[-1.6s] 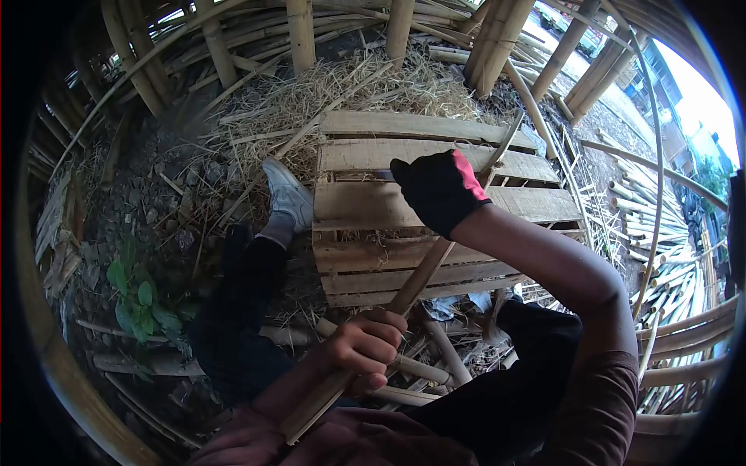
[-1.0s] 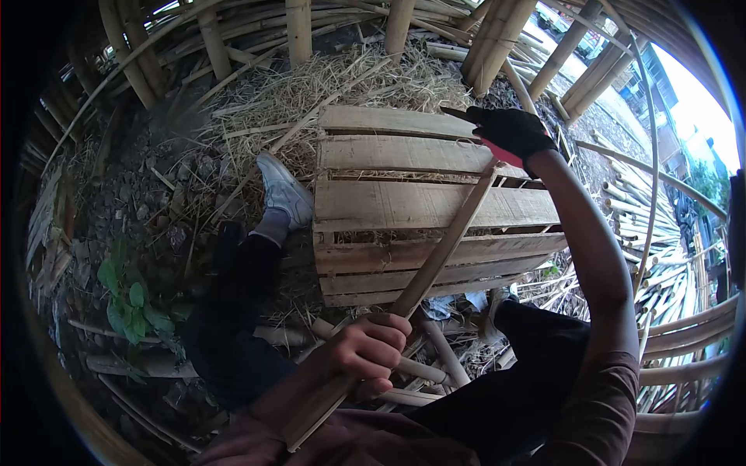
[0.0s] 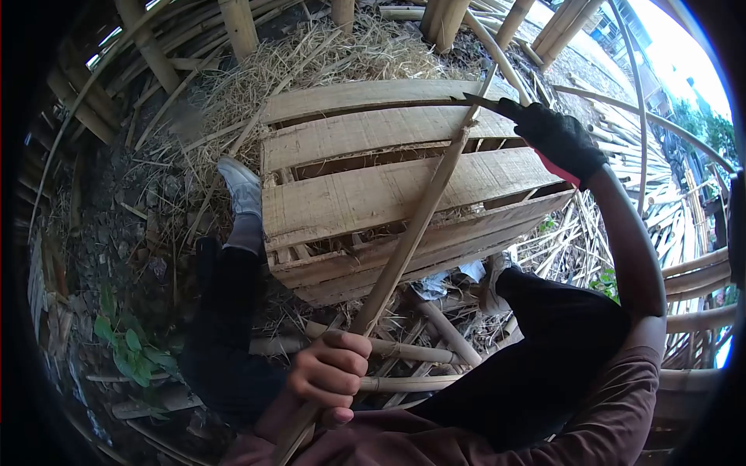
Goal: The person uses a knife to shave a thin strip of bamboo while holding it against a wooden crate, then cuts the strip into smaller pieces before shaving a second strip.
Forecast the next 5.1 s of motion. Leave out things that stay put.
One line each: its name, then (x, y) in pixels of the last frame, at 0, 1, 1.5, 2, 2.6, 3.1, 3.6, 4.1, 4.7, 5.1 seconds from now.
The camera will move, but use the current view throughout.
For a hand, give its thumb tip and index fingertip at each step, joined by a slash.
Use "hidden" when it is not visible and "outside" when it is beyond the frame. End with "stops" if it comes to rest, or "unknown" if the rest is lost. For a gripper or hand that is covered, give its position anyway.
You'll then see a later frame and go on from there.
long flat bamboo strip: (408, 242) (405, 245) (423, 257) (434, 271) (421, 256) (381, 252) (370, 268) (356, 265) (352, 291) (360, 297)
small knife: (493, 105) (453, 170) (406, 286) (471, 148) (503, 115) (358, 288) (382, 213) (389, 193) (376, 249) (516, 125)
left hand: (352, 412)/(338, 392) (340, 407)/(330, 387) (419, 409)/(386, 399) (431, 414)/(386, 396) (382, 447)/(348, 417) (295, 394)/(312, 390) (303, 395)/(315, 384) (287, 360)/(303, 360) (269, 441)/(284, 412) (268, 455)/(281, 430)
right hand: (523, 128)/(503, 105) (474, 186)/(462, 175) (424, 298)/(439, 278) (481, 146)/(491, 143) (504, 114)/(523, 125) (395, 301)/(379, 290) (398, 221)/(412, 206) (410, 181)/(410, 170) (399, 240)/(434, 252) (528, 107)/(533, 124)

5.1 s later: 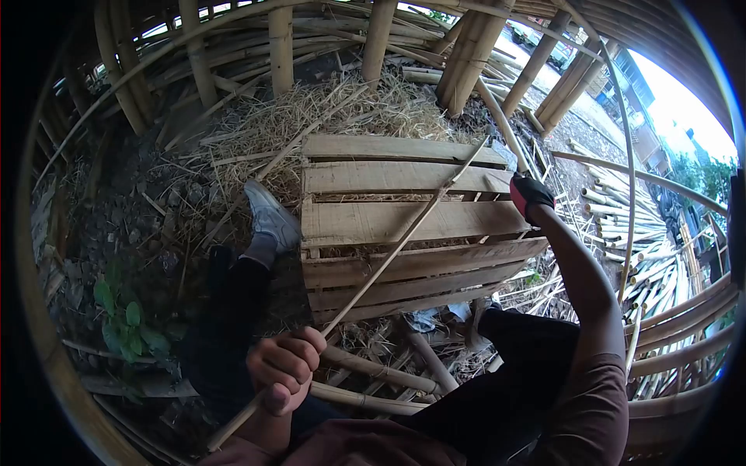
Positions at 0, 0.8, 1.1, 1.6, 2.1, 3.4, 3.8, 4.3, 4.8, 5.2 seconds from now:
long flat bamboo strip: (380, 270) (409, 270) (401, 275) (403, 275) (401, 271) (404, 259) (397, 262) (398, 260) (396, 269) (401, 274)
small knife: (505, 183) (439, 247) (390, 290) (388, 298) (434, 237) (380, 269) (362, 278) (372, 267) (398, 246) (451, 206)
left hand: (285, 387)/(289, 387) (361, 392)/(335, 383) (361, 396)/(335, 387) (358, 384)/(335, 379) (349, 379)/(329, 379) (319, 364)/(321, 374) (319, 349)/(319, 363) (320, 354)/(315, 357) (322, 349)/(318, 356) (336, 362)/(322, 366)
right hand: (515, 167)/(520, 182) (444, 202)/(451, 213) (410, 268)/(431, 279) (412, 278)/(413, 274) (448, 225)/(468, 259) (410, 285)/(402, 270) (393, 285)/(373, 274) (397, 274)/(404, 270) (409, 255)/(429, 261) (448, 208)/(469, 237)

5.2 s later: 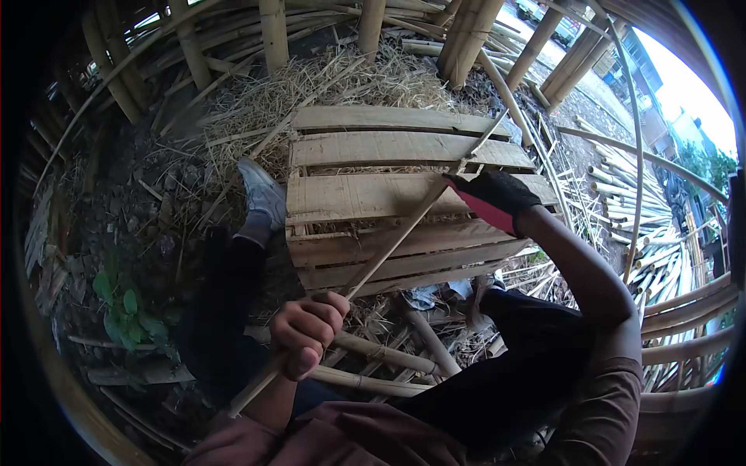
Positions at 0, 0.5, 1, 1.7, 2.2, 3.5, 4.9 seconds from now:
long flat bamboo strip: (386, 252) (399, 253) (403, 261) (398, 255) (396, 249) (379, 248) (411, 258)
small knife: (446, 177) (399, 238) (454, 186) (400, 245) (453, 172) (478, 158) (443, 184)
left hand: (311, 349)/(304, 350) (350, 357)/(330, 352) (356, 383)/(334, 368) (340, 375)/(320, 367) (289, 374)/(293, 370) (266, 345)/(275, 352) (342, 366)/(337, 365)
right hand: (442, 180)/(468, 211) (412, 247)/(423, 232) (457, 189)/(486, 210) (422, 235)/(426, 224) (467, 158)/(482, 184) (483, 166)/(509, 191) (467, 171)/(470, 198)

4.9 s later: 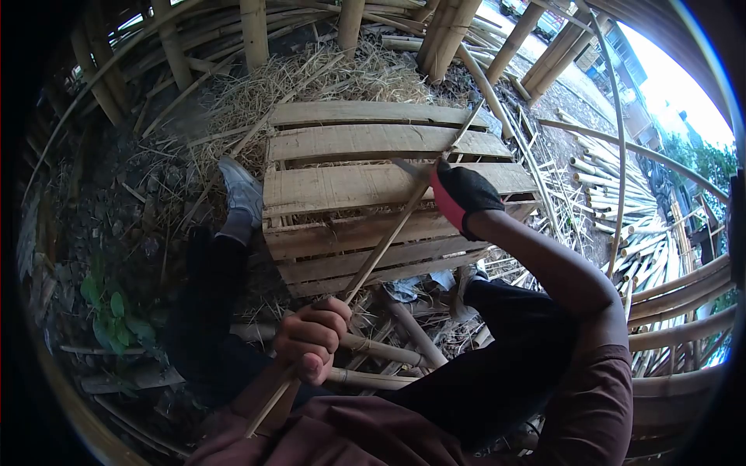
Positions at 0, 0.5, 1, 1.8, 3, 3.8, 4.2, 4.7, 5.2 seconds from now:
small knife: (418, 174) (412, 171) (424, 174) (407, 195) (405, 178) (411, 178) (414, 178) (409, 181) (417, 176)
left hand: (318, 353)/(315, 355) (320, 345)/(312, 354) (308, 368)/(312, 365) (319, 343)/(312, 352) (280, 349)/(305, 361) (278, 351)/(304, 358) (285, 349)/(306, 356) (321, 346)/(313, 356) (332, 353)/(327, 361)
right hand: (441, 160)/(446, 187) (435, 149)/(449, 179) (442, 155)/(456, 185) (425, 175)/(443, 207) (430, 157)/(441, 191) (435, 157)/(446, 187) (433, 157)/(446, 188) (431, 159)/(447, 194) (437, 153)/(450, 193)

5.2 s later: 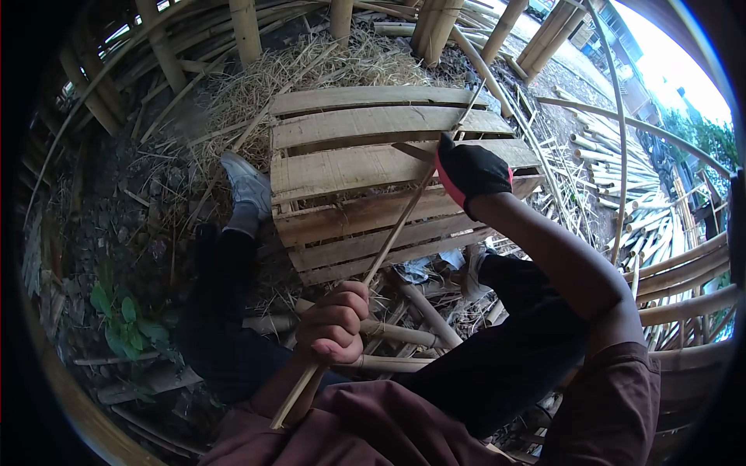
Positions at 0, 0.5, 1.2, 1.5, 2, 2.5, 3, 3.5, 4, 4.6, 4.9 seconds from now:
long flat bamboo strip: (396, 230) (399, 223) (355, 203) (363, 202) (401, 219) (399, 217) (402, 202) (400, 202) (402, 200) (394, 200) (389, 199)
small knife: (422, 155) (422, 154) (417, 169) (480, 142) (408, 193) (399, 182) (437, 132) (420, 151) (429, 134) (435, 129) (421, 136)
left hand: (351, 334)/(346, 343) (325, 346)/(335, 345) (285, 293)/(300, 236) (302, 307)/(310, 246) (384, 323)/(381, 280) (331, 266)/(369, 269) (346, 274)/(375, 276) (345, 272)/(367, 277) (347, 272)/(367, 278) (334, 286)/(352, 286) (329, 284)/(349, 283)
right hand: (441, 131)/(456, 169) (442, 138)/(452, 176) (463, 181)/(436, 161) (490, 152)/(487, 149) (405, 205)/(395, 183) (407, 194)/(414, 183) (447, 123)/(448, 154) (437, 147)/(446, 162) (450, 125)/(457, 142) (454, 120)/(463, 143) (438, 124)/(452, 147)

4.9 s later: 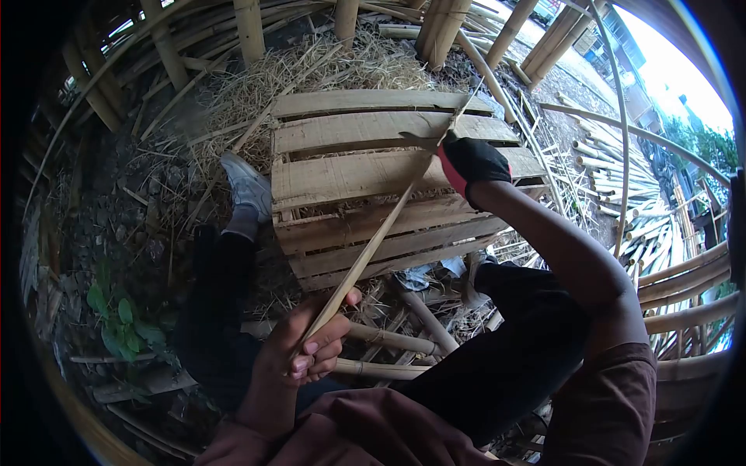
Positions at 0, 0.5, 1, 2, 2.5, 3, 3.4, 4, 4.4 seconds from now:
long flat bamboo strip: (395, 211) (394, 212) (396, 213) (407, 206) (405, 210) (404, 210) (408, 206) (407, 207) (413, 208)
small knife: (427, 143) (427, 145) (427, 144) (428, 156) (420, 163) (407, 171) (426, 153) (421, 157) (418, 165)
left hand: (332, 297)/(353, 296) (328, 296)/(349, 296) (321, 302)/(349, 290) (356, 284)/(374, 278) (364, 281)/(382, 279) (366, 275)/(384, 274) (369, 269)/(390, 266) (366, 272)/(388, 268) (373, 263)/(396, 275)
right hand: (445, 131)/(458, 155) (446, 129)/(457, 155) (447, 132)/(460, 158) (447, 135)/(461, 163) (439, 145)/(456, 171) (432, 149)/(449, 180) (440, 138)/(452, 157) (425, 154)/(439, 173) (436, 150)/(450, 171)

